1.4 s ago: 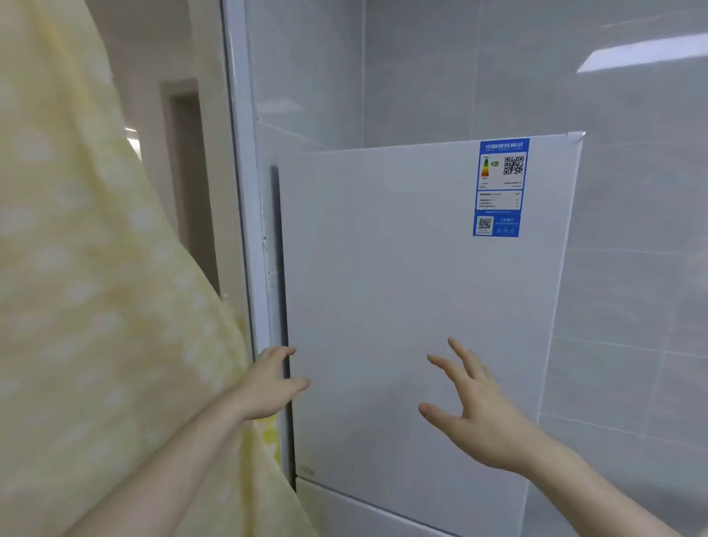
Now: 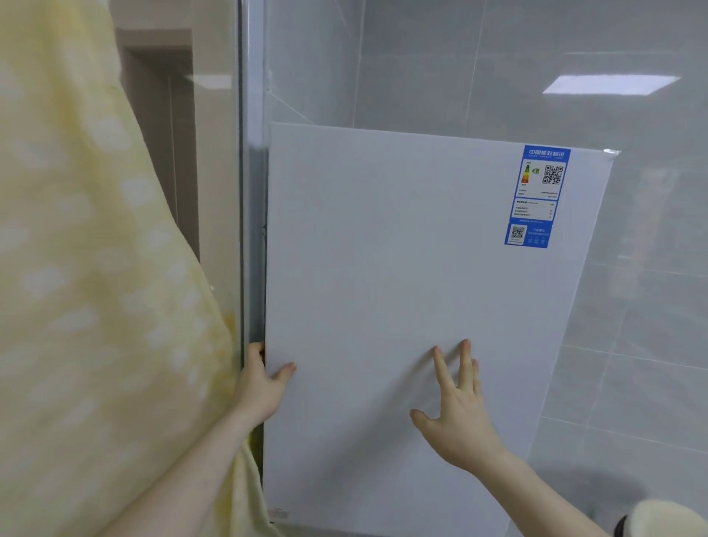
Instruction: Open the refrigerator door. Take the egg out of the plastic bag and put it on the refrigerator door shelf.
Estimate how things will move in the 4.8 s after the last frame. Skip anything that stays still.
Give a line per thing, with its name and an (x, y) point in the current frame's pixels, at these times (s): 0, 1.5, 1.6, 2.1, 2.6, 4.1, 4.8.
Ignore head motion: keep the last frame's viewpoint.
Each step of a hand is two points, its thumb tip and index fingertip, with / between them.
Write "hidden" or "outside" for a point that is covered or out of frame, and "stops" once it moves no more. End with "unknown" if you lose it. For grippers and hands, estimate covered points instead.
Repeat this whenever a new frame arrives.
white refrigerator door: (418, 332) (522, 389) (587, 410) (695, 446) (695, 446) hidden hidden
left hand: (291, 365)/(270, 349) outside outside outside outside unknown
right hand: (414, 407)/(439, 343) outside outside outside outside unknown

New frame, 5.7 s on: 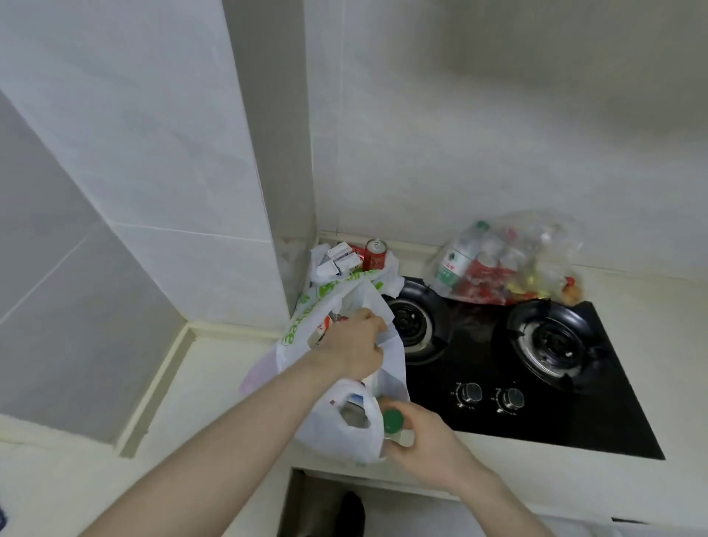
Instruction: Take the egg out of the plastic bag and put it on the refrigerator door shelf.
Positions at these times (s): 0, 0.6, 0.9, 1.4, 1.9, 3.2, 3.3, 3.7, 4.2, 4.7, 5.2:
brown egg: (386, 410) (386, 410) (387, 412) (392, 399) (397, 386) (441, 371) (476, 380) outside outside outside hidden
brown egg: (395, 427) (395, 427) (395, 427) (395, 427) (395, 427) (495, 437) (546, 463) outside outside hidden hidden
left hand: (373, 347)/(382, 327) (391, 385)/(410, 370) (389, 409)/(396, 402) (395, 409)/(393, 407) (387, 385)/(403, 380) (455, 380)/(457, 360) (495, 394)/(498, 374) outside outside outside unknown
right hand: (377, 448)/(373, 413) (414, 451)/(404, 415) (394, 429)/(396, 419) (395, 430)/(399, 420) (392, 437)/(392, 417) (484, 444)/(493, 424) (532, 469)/(546, 448) outside outside unknown

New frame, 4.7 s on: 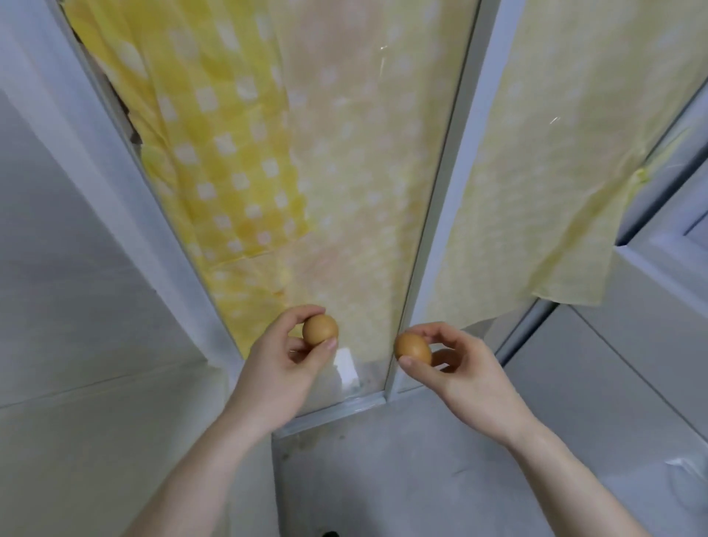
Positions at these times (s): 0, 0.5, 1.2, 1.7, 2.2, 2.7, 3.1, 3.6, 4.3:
brown egg: (320, 330) (447, 256) (647, 209) outside outside outside outside outside outside
brown egg: (413, 349) (521, 288) outside outside outside outside outside outside outside
left hand: (334, 341)/(328, 314) (459, 265)/(462, 244) (660, 215)/(673, 196) outside outside outside outside outside outside
right hand: (404, 359)/(407, 339) (511, 292)/(520, 279) (704, 249)/outside outside outside outside outside outside outside

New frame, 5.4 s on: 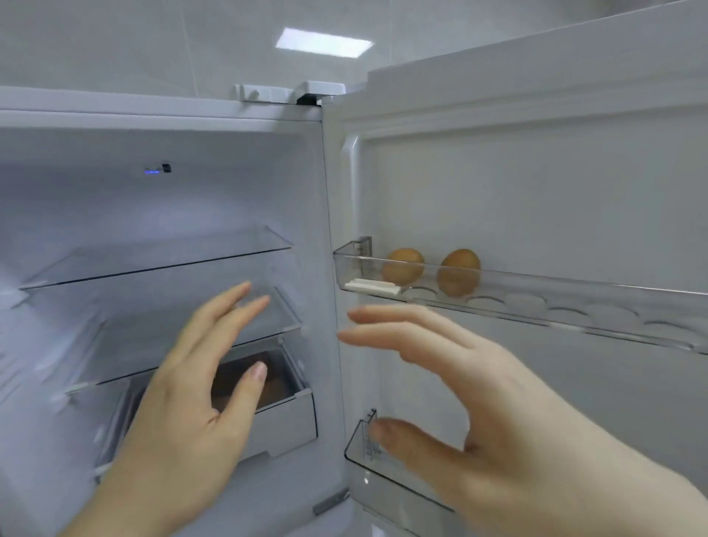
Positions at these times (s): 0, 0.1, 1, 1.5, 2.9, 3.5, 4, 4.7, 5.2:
left hand: (260, 364)/(276, 304) (218, 413)/(227, 350) unknown
right hand: (371, 422)/(338, 335) (317, 466)/(290, 368) unknown

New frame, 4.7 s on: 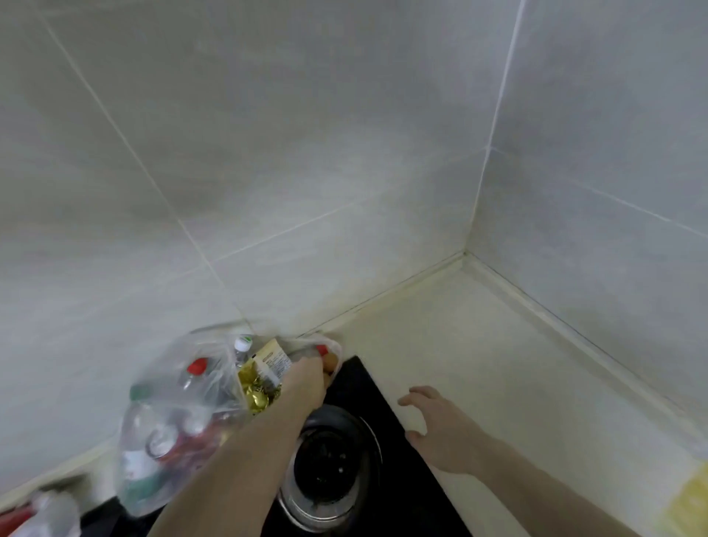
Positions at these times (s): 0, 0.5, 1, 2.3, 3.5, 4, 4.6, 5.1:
brown egg: hidden hidden (288, 402) (204, 477) outside outside hidden hidden
brown egg: (330, 362) (330, 362) (330, 362) (322, 367) outside hidden hidden hidden
left hand: (321, 375)/(314, 368) (322, 370)/(330, 359) (299, 402)/(289, 401) (222, 467)/(203, 465) outside unknown
right hand: (408, 430)/(399, 399) (421, 432)/(410, 402) (359, 400)/(345, 385) (322, 373)/(302, 350) outside/(476, 525) unknown

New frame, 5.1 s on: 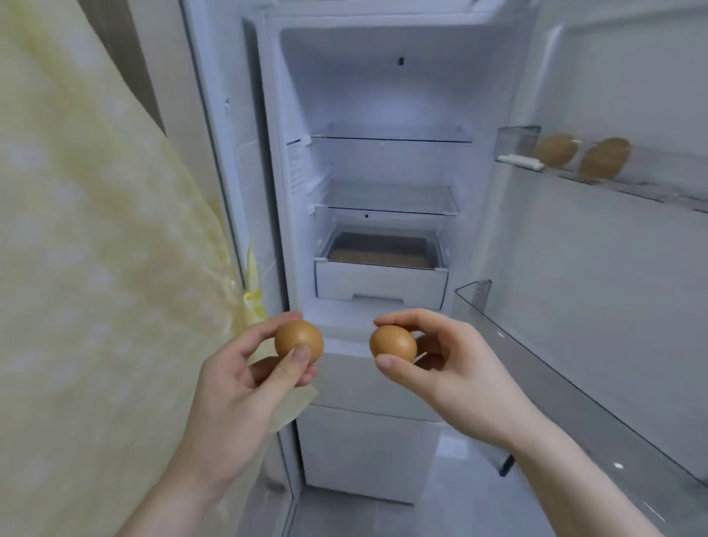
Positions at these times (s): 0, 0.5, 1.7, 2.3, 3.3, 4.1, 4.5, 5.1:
brown egg: (299, 342) (436, 215) (679, 148) (666, 175) (647, 148) hidden hidden hidden
brown egg: (393, 344) (517, 243) outside outside outside hidden hidden hidden
left hand: (302, 357)/(300, 321) (443, 223)/(437, 201) (703, 141)/(689, 145) (697, 167)/(653, 178) (616, 108)/(649, 110) (378, 288)/(382, 267) (292, 311)/(296, 284) (178, 420)/(165, 395)
right hand: (380, 360)/(379, 328) (499, 259)/(505, 224) outside outside outside/(703, 121) (418, 302)/(416, 268) (331, 317)/(325, 282) (208, 365)/(172, 350)

